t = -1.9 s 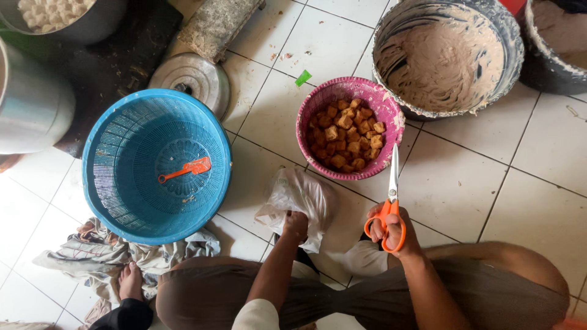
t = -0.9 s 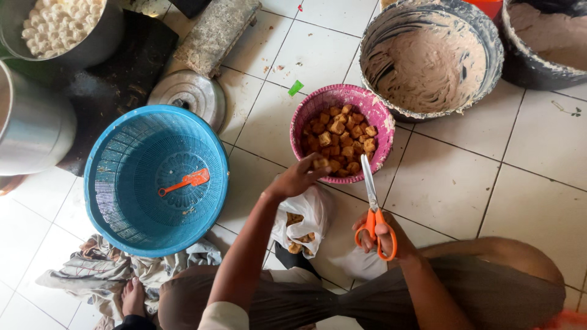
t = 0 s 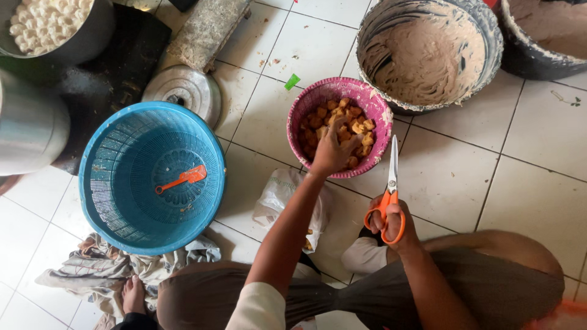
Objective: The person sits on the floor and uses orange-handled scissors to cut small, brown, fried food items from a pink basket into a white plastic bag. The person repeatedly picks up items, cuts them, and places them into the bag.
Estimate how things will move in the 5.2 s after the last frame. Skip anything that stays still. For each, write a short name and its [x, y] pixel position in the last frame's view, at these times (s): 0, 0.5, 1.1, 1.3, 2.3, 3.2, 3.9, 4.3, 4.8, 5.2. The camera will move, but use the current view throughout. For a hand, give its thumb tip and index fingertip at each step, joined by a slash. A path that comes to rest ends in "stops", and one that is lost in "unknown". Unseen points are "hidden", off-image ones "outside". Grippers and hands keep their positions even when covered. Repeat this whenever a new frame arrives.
orange-handled scissors: [391, 192] [384, 193] [392, 192] [395, 191] [378, 200] [368, 224] [390, 196] [383, 195] stops
fried tofu cube: hidden hidden hidden hidden [288, 166] [330, 162] [348, 146] hidden hidden hidden
left hand: [357, 139]/[341, 123] [301, 218]/[300, 200] [302, 229]/[286, 202] [292, 227]/[288, 204] [288, 159]/[291, 157] [324, 157]/[320, 143] [346, 147]/[332, 126] [284, 217]/[285, 211] [306, 208]/[297, 201] [301, 214]/[299, 209]
right hand: [394, 205]/[373, 211] [388, 209]/[368, 208] [398, 208]/[374, 208] [398, 205]/[378, 207] [386, 216]/[361, 217] [389, 241]/[352, 246] [391, 213]/[372, 214] [388, 208]/[371, 209] stops

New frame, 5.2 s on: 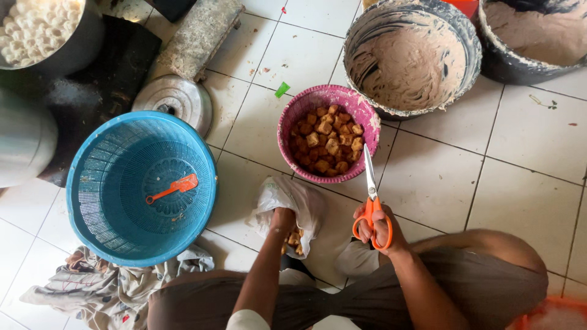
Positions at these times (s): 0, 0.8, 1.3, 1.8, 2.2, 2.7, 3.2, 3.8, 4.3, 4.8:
orange-handled scissors: [373, 198] [364, 216] [378, 197] [373, 197] [374, 197] [371, 196] [376, 188] [355, 217] [373, 194] [352, 214]
fried tofu cube: hidden hidden hidden hidden hidden hidden [356, 187] [320, 151] [335, 148] [330, 144]
fried tofu cube: hidden hidden hidden hidden hidden hidden [339, 191] hidden hidden [318, 168]
left hand: [295, 218]/[292, 213] [331, 162]/[335, 153] [314, 164]/[310, 158] [299, 233]/[290, 217] [296, 221]/[291, 211] [290, 231]/[281, 229] [350, 192]/[351, 175] [315, 156]/[323, 154] [334, 155]/[340, 155] [311, 169]/[313, 159]
right hand: [376, 212]/[361, 212] [391, 230]/[347, 238] [377, 212]/[364, 215] [374, 211]/[361, 215] [381, 212]/[363, 214] [377, 210]/[358, 213] [362, 199]/[360, 201] [380, 236]/[336, 235] [375, 213]/[359, 211] [378, 226]/[334, 232]

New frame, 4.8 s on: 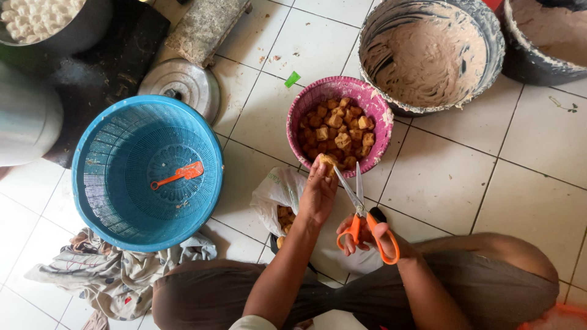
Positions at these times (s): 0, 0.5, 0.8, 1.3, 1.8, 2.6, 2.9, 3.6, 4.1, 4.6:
orange-handled scissors: [361, 214] [361, 217] [366, 216] [387, 190] [375, 189] [373, 196] [370, 211] [390, 191] [363, 203] [364, 214]
fried tofu cube: [327, 164] [323, 158] [342, 175] [354, 115] hidden hidden hidden hidden hidden hidden
fried tofu cube: hidden hidden hidden hidden hidden [317, 203] [341, 153] [358, 147] hidden hidden
fried tofu cube: hidden hidden hidden hidden hidden hidden [326, 161] [324, 167] [322, 171] [345, 173]
left hand: [320, 165]/[323, 154] [321, 160]/[315, 144] [344, 180]/[340, 157] [356, 122]/[330, 110] [301, 226]/[299, 225] [313, 197]/[317, 191] [338, 158]/[345, 145] [357, 153]/[357, 144] [320, 168]/[326, 163] [348, 176]/[348, 158]
right hand: [389, 228]/[342, 231] [388, 233]/[344, 234] [391, 232]/[346, 234] [392, 202]/[371, 207] [382, 201]/[363, 204] [388, 211]/[356, 213] [392, 230]/[349, 229] [386, 205]/[372, 208] [383, 217]/[347, 222] [386, 230]/[348, 230]

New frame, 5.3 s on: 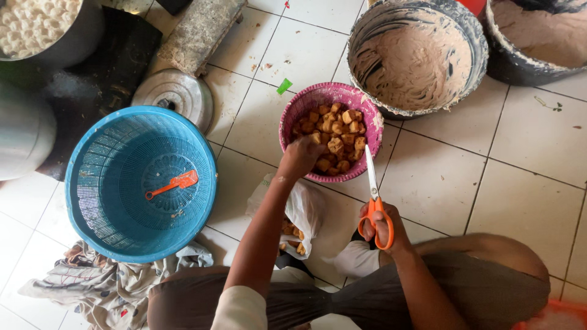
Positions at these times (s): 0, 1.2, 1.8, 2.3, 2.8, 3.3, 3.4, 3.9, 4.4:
orange-handled scissors: [375, 198] [361, 210] [368, 218] [380, 196] [369, 201] [370, 199] [365, 202] [355, 219] [359, 209]
fried tofu cube: hidden [328, 166] [342, 172] [336, 144] hidden hidden hidden hidden hidden
fried tofu cube: hidden hidden hidden hidden hidden hidden [287, 207] [325, 162] [345, 183]
left hand: [319, 149]/[311, 149] [320, 166]/[324, 169] [343, 177]/[347, 175] [326, 155]/[317, 141] [300, 229]/[297, 216] [296, 218]/[283, 225] [302, 197]/[286, 211] [318, 162]/[327, 156] [342, 186]/[345, 181]
right hand: [375, 209]/[365, 213] [382, 229]/[349, 229] [393, 233]/[350, 240] [384, 214]/[367, 214] [374, 218]/[354, 217] [379, 218]/[359, 216] [373, 220]/[353, 221] [371, 236]/[339, 238] [354, 229]/[350, 230]

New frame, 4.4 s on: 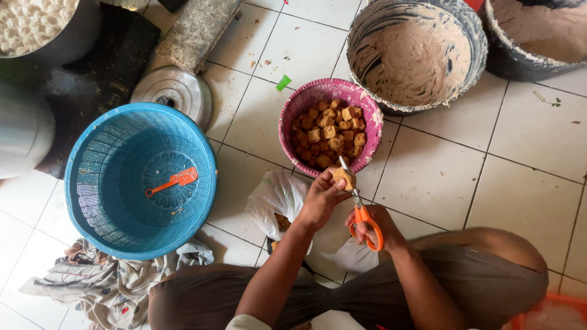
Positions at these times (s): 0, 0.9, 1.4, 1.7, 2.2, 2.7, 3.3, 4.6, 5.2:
orange-handled scissors: [359, 204] [363, 194] [367, 193] [368, 193] [365, 195] [351, 216] [368, 197] [362, 210] [358, 211]
fried tofu cube: hidden hidden hidden hidden [297, 222] [316, 163] [338, 164] hidden hidden
fried tofu cube: hidden hidden hidden hidden [283, 231] [313, 190] [337, 188] [349, 182] [322, 153]
left hand: [341, 181]/[344, 176] [311, 226]/[299, 213] [308, 227]/[300, 216] [308, 226]/[296, 216] [300, 224]/[293, 221] [313, 165]/[322, 164] [337, 167]/[348, 167] [349, 186]/[351, 185] [317, 153]/[319, 140]
right hand: [354, 224]/[349, 225] [360, 207]/[352, 211] [364, 206]/[353, 211] [367, 208]/[354, 212] [363, 207]/[356, 214] [365, 232]/[338, 236] [362, 211]/[355, 214] [377, 233]/[345, 228] [380, 227]/[341, 231]

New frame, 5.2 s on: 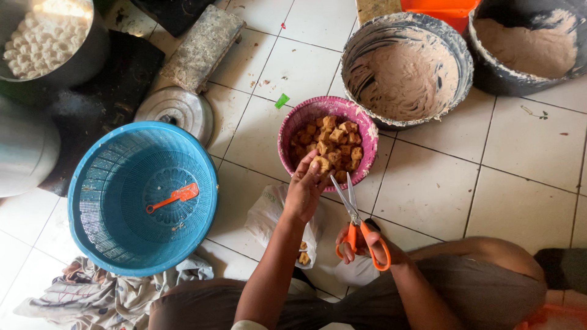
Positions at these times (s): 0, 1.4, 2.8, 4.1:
orange-handled scissors: [356, 221] [367, 206] [356, 222] [363, 219]
left hand: [315, 165]/[316, 153] [307, 246]/[294, 228] [318, 167]/[328, 164] [327, 166]/[327, 154]
right hand: [378, 236]/[340, 241] [367, 221]/[356, 223] [375, 237]/[340, 243] [382, 237]/[346, 237]

